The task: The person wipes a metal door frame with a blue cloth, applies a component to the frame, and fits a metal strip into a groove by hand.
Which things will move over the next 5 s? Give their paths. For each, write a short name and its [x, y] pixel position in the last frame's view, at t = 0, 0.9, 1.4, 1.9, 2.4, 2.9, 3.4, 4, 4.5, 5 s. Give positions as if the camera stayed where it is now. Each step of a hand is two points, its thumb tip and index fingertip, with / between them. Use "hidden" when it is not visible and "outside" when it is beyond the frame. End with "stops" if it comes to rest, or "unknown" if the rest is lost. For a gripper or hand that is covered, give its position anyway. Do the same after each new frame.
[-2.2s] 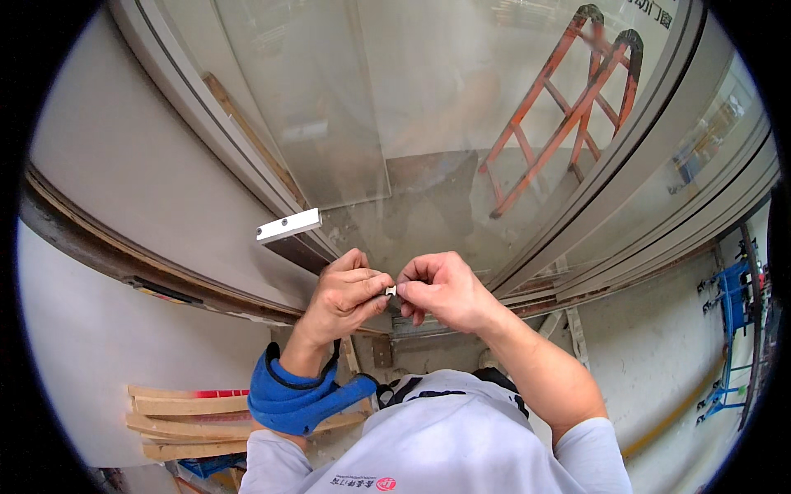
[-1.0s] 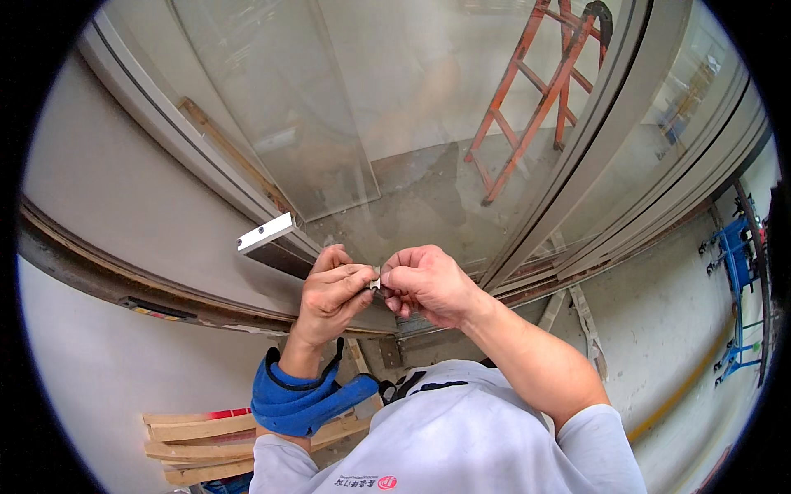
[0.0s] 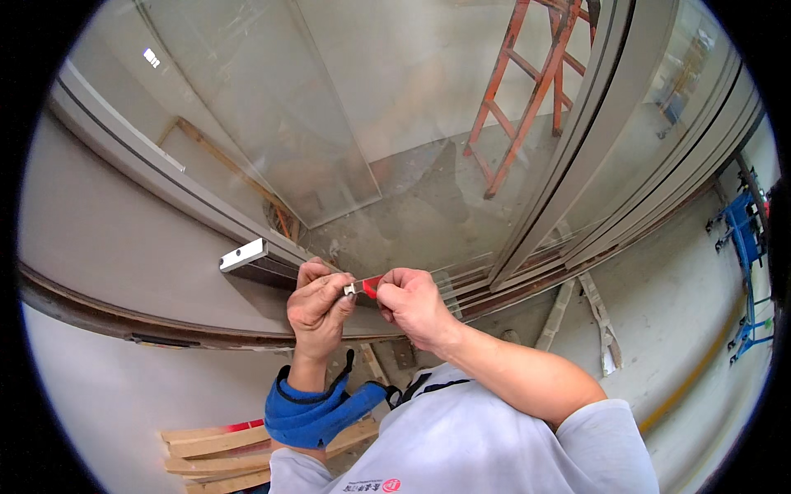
steel try square with white stock: [274, 273] [269, 274] [275, 264] [301, 241] [303, 243] [319, 236] [328, 236] stops
short grooved metal strip: [350, 290] [350, 293] [323, 310] [284, 275] [323, 259] [330, 253] [311, 240] [305, 234] stops
blue cloth: [309, 415] [313, 421] [311, 415] [335, 419] [347, 406] [364, 395] stops
left hand: [364, 299]/[355, 282] [327, 286]/[327, 268] [319, 274]/[333, 261] [344, 271]/[341, 264] [336, 260]/[333, 256] [340, 256]/[346, 268] [353, 263]/[356, 271] stops
right hand: [377, 289]/[376, 297] [380, 315]/[395, 308] [346, 304]/[343, 294] [320, 286]/[318, 269] [336, 285]/[319, 264] [326, 270]/[326, 261] [319, 257]/[329, 254] [311, 246]/[324, 247] [311, 242]/[319, 239] [312, 237]/[316, 234]

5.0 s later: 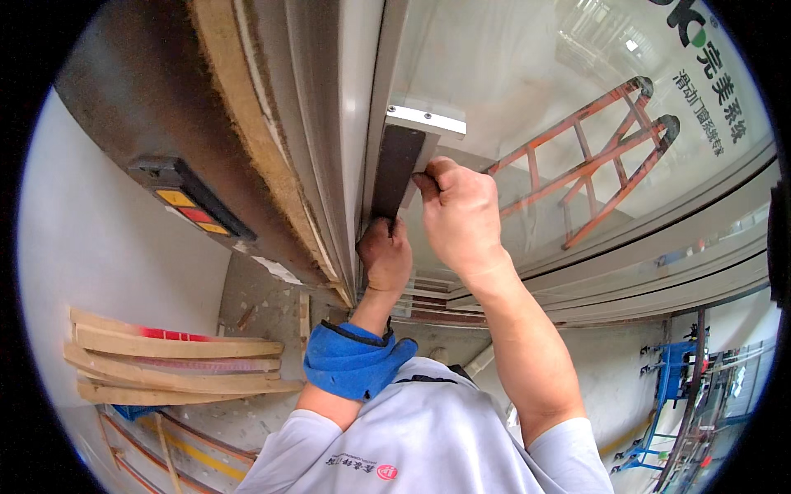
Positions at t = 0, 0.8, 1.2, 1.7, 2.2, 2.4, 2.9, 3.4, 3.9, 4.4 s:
steel try square with white stock: [393, 175] [392, 177] [384, 182] [366, 182] [369, 186] [366, 184] [375, 171] [378, 172] [388, 180] [388, 299]
blue cloth: [352, 361] [347, 360] [348, 361] [338, 360] [340, 357] [339, 359] [338, 355] [338, 355] [337, 358] [323, 434]
left hand: [398, 220]/[394, 228] [398, 219]/[393, 228] [402, 228]/[396, 231] [394, 225]/[387, 229] [398, 225]/[389, 231] [397, 225]/[392, 231] [396, 214]/[391, 225] [391, 217]/[383, 227] [401, 224]/[391, 224] [405, 301]/[362, 276]
right hand: [424, 177]/[429, 177] [440, 138]/[432, 148] [417, 199]/[419, 203] [421, 167]/[425, 170] [429, 150]/[434, 154] [413, 186]/[416, 188] [409, 201]/[410, 204] [416, 167]/[427, 181] [440, 160]/[443, 130] [442, 293]/[438, 275]

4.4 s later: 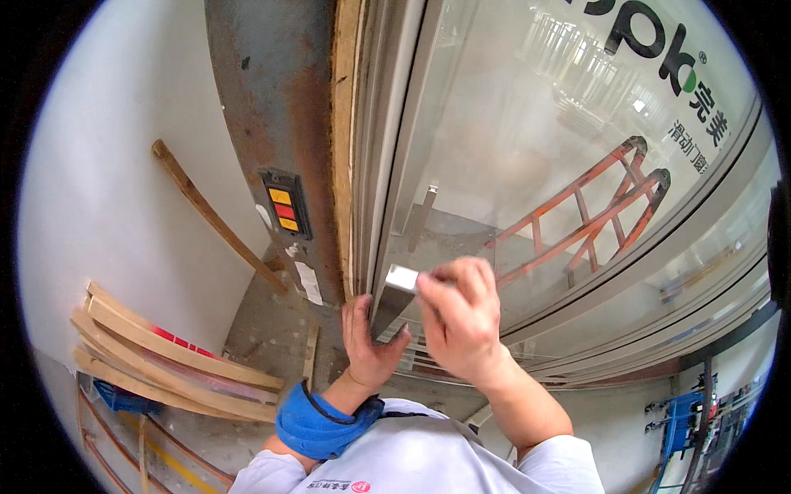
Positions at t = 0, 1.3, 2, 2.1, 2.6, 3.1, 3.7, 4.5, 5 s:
steel try square with white stock: [391, 309] [363, 367] [460, 419] [496, 438] [601, 461] [639, 419] [624, 407] [647, 401] [650, 397]
blue cloth: [319, 425] [287, 414] [400, 486] outside outside [653, 447] [714, 334] [682, 343] [684, 352]
left hand: [404, 324]/[373, 296] [389, 358]/[371, 344] [471, 428]/[488, 399] [497, 443]/[523, 423] [594, 470]/[613, 459] [640, 423]/[643, 418] [623, 413]/[628, 404] [645, 406]/[648, 398] [649, 404]/[651, 398]
right hand: [428, 298]/[424, 280] [428, 379]/[440, 382] outside outside outside [654, 461]/[653, 458] [710, 327]/[716, 327] [676, 340]/[684, 333] [682, 343]/[688, 340]

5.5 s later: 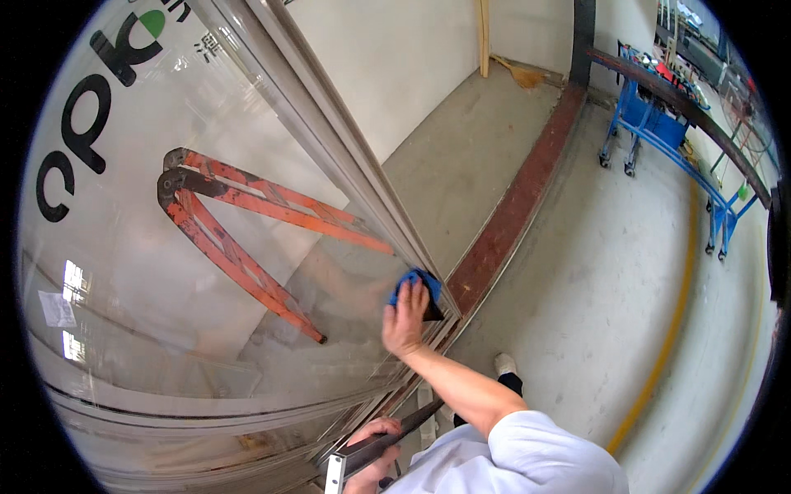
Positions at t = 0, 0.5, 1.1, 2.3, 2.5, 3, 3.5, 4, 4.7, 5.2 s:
steel try square with white stock: [374, 447] [366, 432] [362, 415] [450, 346] [454, 343] [470, 367] [476, 377] [492, 396] [455, 432] [424, 457]
short grooved metal strip: hidden hidden hidden hidden hidden hidden hidden [570, 418] [510, 365] [459, 385]
blue cloth: [418, 293] [429, 305] [423, 320] [336, 412] [416, 427] hidden hidden hidden hidden [363, 454]
left hand: [400, 442]/[394, 429] [397, 431]/[391, 419] [394, 417]/[386, 405] [464, 356]/[462, 342] [471, 352]/[469, 336] [446, 356]/[444, 339] [447, 364]/[448, 350] [437, 386]/[427, 357] [426, 428]/[456, 405] [447, 407]/[460, 399]
right hand: [386, 301]/[405, 275] [398, 310]/[415, 287] [423, 312]/[427, 303] [395, 435]/[385, 412] [445, 446]/[435, 426] [551, 413]/[547, 410] [555, 422]/[555, 420] [569, 421]/[572, 418] [504, 368]/[497, 372] [476, 399]/[469, 387]

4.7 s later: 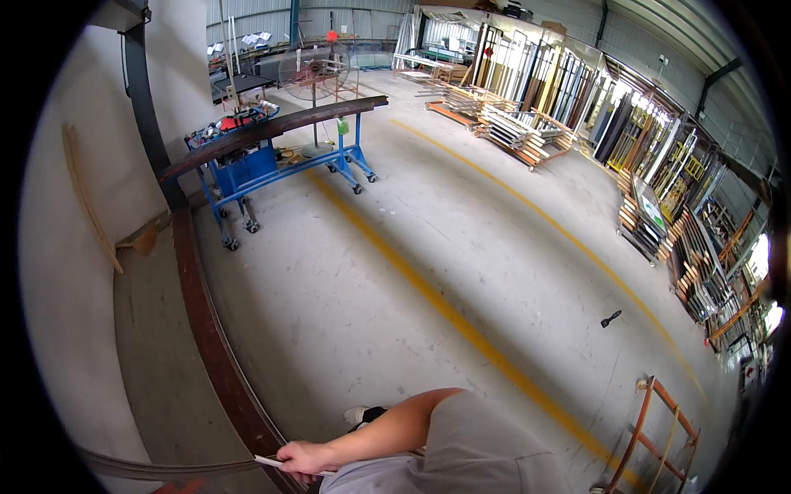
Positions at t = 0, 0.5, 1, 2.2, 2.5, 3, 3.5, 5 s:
short grooved metal strip: [282, 464] outside outside outside outside outside outside outside
right hand: [281, 470]/[285, 475] outside outside outside outside outside outside outside

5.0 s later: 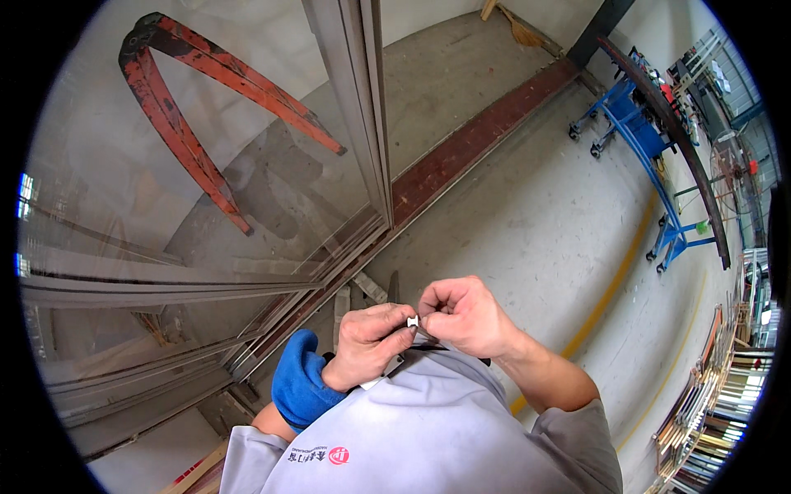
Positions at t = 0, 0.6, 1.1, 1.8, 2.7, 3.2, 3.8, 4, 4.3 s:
steel try square with white stock: [389, 368] [388, 362] [392, 360] [403, 285] [408, 284] [412, 279] stops
short grooved metal strip: [413, 322] [413, 317] [414, 317] [417, 320] [420, 317] [422, 310] stops
blue cloth: [300, 380] [298, 372] [300, 370] [301, 368] [304, 369] [303, 368] [305, 365] stops
right hand: [422, 320]/[423, 322] [424, 312]/[423, 316] [424, 311]/[424, 316] [430, 314]/[428, 317] [435, 318]/[433, 322] [437, 316]/[439, 319] [430, 309]/[430, 318] stops

